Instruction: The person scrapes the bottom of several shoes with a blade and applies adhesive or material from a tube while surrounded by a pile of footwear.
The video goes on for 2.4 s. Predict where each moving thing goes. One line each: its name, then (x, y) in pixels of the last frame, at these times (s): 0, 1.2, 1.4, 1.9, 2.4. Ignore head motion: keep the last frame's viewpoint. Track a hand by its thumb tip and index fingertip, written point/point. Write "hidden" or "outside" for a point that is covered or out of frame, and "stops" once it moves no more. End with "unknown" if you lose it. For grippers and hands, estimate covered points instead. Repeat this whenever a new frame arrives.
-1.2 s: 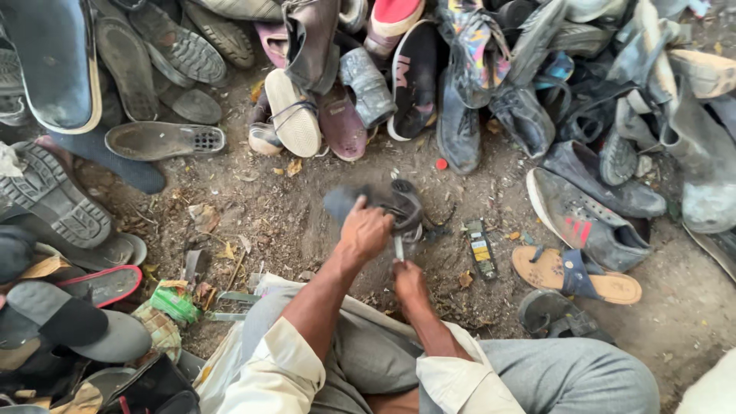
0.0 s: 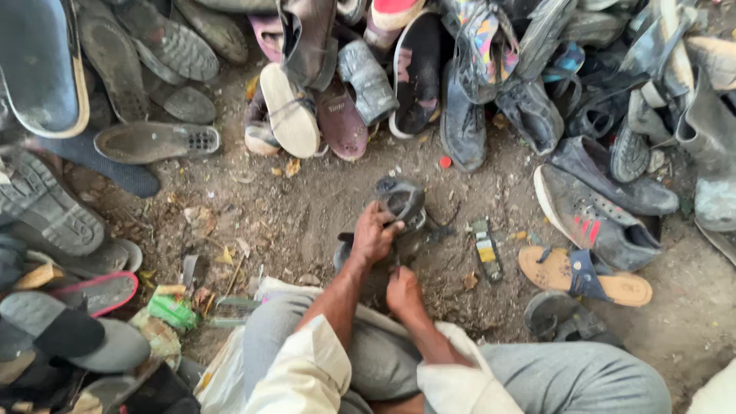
metal knife blade: (397, 259) (404, 248) (405, 255) (401, 261) (388, 279)
left hand: (402, 222)/(395, 216) (400, 203)/(382, 206) (409, 223)/(391, 214) (405, 213)/(393, 215) (403, 211)/(393, 214)
right hand: (396, 269)/(392, 268) (405, 259)/(405, 269) (410, 258)/(406, 268) (404, 265)/(402, 274) (394, 282)/(393, 291)

